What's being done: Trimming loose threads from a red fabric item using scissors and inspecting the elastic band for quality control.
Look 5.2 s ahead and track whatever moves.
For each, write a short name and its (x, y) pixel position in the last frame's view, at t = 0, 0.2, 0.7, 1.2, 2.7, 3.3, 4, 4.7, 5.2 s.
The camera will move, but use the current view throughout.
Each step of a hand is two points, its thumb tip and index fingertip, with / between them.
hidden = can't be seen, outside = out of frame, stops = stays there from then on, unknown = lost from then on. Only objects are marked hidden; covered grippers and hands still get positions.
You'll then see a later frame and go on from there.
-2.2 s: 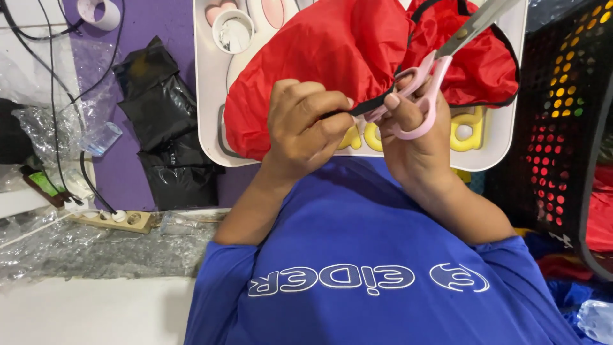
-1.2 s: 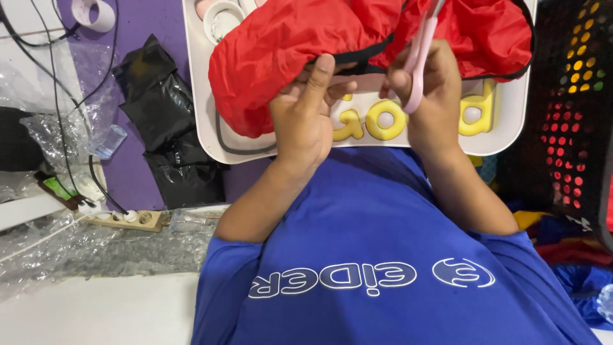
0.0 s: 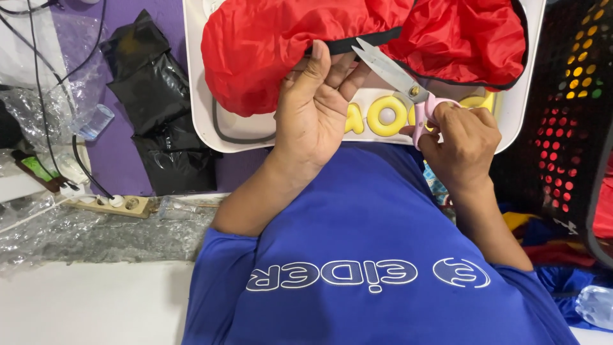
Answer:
red fabric cover with black elastic trim: (350, 24) (348, 26) (342, 27) (337, 26) (327, 32) (329, 31) (327, 31) (328, 31) (335, 41)
pink-handled scissors: (418, 96) (417, 97) (418, 101) (421, 97) (413, 100) (416, 101) (423, 99) (427, 99) (520, 66)
left hand: (319, 47)/(327, 58) (320, 52)/(324, 61) (320, 49)/(327, 47) (320, 52)/(331, 53) (325, 61)/(324, 59) (327, 62)/(323, 60) (316, 58)/(323, 58) (308, 59)/(320, 53) (293, 39)/(288, 30)
right hand: (443, 124)/(440, 130) (433, 118)/(440, 137) (428, 128)/(440, 136) (401, 122)/(442, 136) (403, 121)/(431, 144) (396, 129)/(431, 139) (399, 127)/(442, 136) (399, 129)/(437, 130) (468, 109)/(496, 109)

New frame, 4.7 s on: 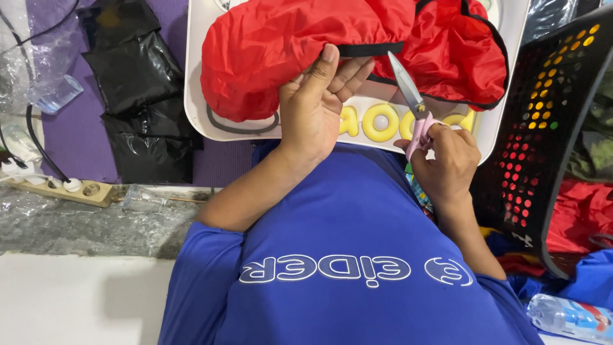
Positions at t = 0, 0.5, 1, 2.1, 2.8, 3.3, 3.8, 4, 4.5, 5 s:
red fabric cover with black elastic trim: (354, 29) (361, 39) (340, 15) (341, 54) (374, 61) (383, 50) (384, 50) (384, 49) (381, 47) (398, 57)
pink-handled scissors: (421, 111) (501, 93) (472, 128) (494, 130) stops
left hand: (331, 52)/(343, 49) (321, 30)/(316, 21) (295, 28)/(300, 32) (324, 145)/(331, 114) (346, 86)/(351, 89) (373, 91)/(374, 96) (373, 89)/(372, 90) (368, 87)/(373, 88) (367, 85)/(375, 83) (369, 88)/(371, 89)
right hand: (394, 136)/(429, 140) (455, 125)/(479, 128) (469, 139)/(484, 150) (377, 74)/(375, 79) (399, 74)/(394, 68) (399, 76)/(401, 68) (391, 77)/(402, 70) (392, 72)/(397, 68) (392, 91)/(394, 56) (412, 78)/(409, 91)

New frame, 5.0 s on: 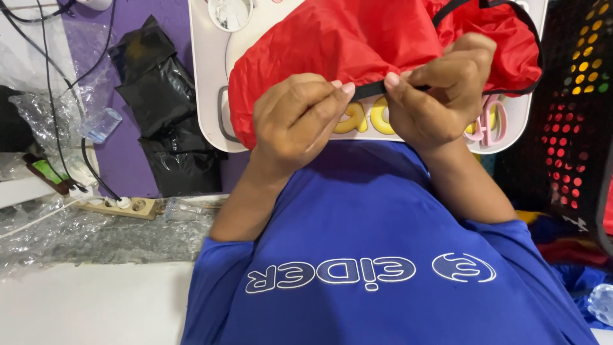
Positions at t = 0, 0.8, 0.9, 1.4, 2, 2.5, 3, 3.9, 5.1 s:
red fabric cover with black elastic trim: (374, 48) (368, 47) (367, 38) (351, 42) (372, 41) (377, 51) (371, 56) (378, 39) (371, 56)
left hand: (350, 85)/(348, 86) (341, 97)/(340, 111) (347, 96)/(343, 114) (212, 131)/(216, 112) (348, 124)/(334, 90) (329, 104)/(328, 109) (323, 86)/(333, 89) (326, 93)/(335, 89) (284, 117)/(284, 130)
right hand: (394, 67)/(392, 81) (380, 79)/(387, 72) (379, 75)/(373, 72) (457, 45)/(449, 47) (381, 65)/(386, 67) (400, 77)/(402, 91) (393, 75)/(384, 75) (353, 95)/(358, 79) (420, 69)/(432, 87)

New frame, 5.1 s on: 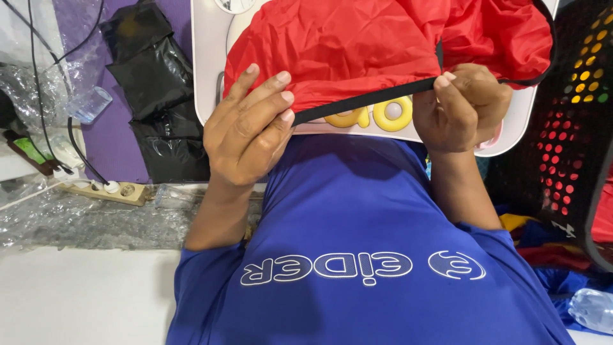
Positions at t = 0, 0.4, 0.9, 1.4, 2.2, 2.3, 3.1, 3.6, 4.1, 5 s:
red fabric cover with black elastic trim: (383, 48) (391, 44) (389, 28) (387, 32) (381, 38) (387, 36) (383, 37) (383, 36) (408, 41) (341, 70)
left hand: (289, 107)/(288, 121) (285, 87)/(293, 91) (312, 83)/(314, 71) (268, 88)/(272, 117) (243, 93)/(248, 103) (252, 80)/(253, 79) (271, 98)/(288, 81) (240, 79)/(222, 103) (301, 79)/(298, 106) (272, 73)/(270, 70)
right hand: (430, 66)/(442, 85) (425, 61)/(416, 64) (404, 55)/(404, 47) (424, 51)/(421, 59) (424, 60)/(414, 69) (415, 74)/(413, 73) (423, 47)/(426, 46) (408, 44)/(423, 62) (392, 74)/(394, 85) (429, 73)/(427, 61)

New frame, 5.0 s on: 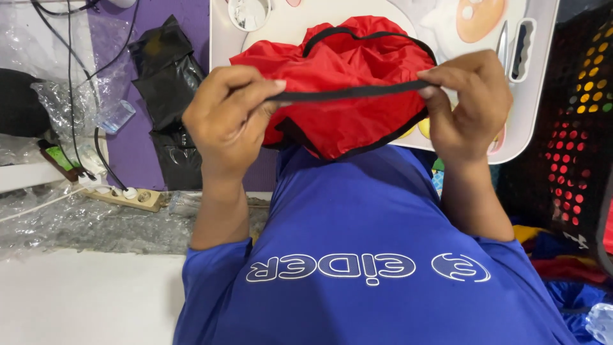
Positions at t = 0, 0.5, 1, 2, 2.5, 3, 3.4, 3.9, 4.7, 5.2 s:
red fabric cover with black elastic trim: (345, 81) (344, 82) (341, 80) (341, 75) (341, 77) (340, 77) (339, 77) (337, 75) (341, 69) (341, 70)
left hand: (282, 84)/(280, 81) (262, 82)/(261, 108) (282, 90)/(277, 105) (300, 80)/(307, 88) (265, 100)/(279, 116) (236, 101)/(257, 119) (247, 101)/(270, 115) (287, 82)/(289, 84) (326, 93)/(326, 102) (271, 98)/(281, 102)
right hand: (427, 83)/(425, 73) (442, 80)/(440, 95) (438, 78)/(437, 77) (434, 76)/(429, 70) (462, 71)/(460, 81) (486, 74)/(477, 77) (484, 84)/(471, 84) (421, 66)/(423, 69) (422, 71)/(409, 82) (460, 81)/(445, 91)

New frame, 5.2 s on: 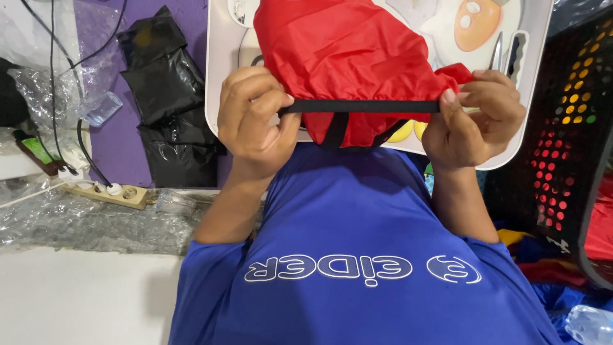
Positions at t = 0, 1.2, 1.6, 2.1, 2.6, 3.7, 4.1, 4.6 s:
red fabric cover with black elastic trim: (347, 72) (347, 70) (344, 69) (334, 64) (348, 61) (388, 49) (407, 39) (395, 36)
pink-handled scissors: (497, 59) (497, 59) (497, 59) (497, 59) (497, 59) (497, 59) (497, 59) (491, 98)
left hand: (274, 97)/(285, 101) (255, 83)/(272, 110) (272, 80)/(271, 103) (291, 95)/(296, 111) (339, 101)/(341, 115) (431, 59)/(459, 13) (439, 6)/outside outside
right hand: (461, 88)/(448, 97) (494, 88)/(474, 106) (489, 93)/(471, 103) (447, 78)/(445, 90) (386, 115)/(393, 102) (440, 40)/(433, 31) (481, 62)/(495, 62) (463, 139)/(483, 139)

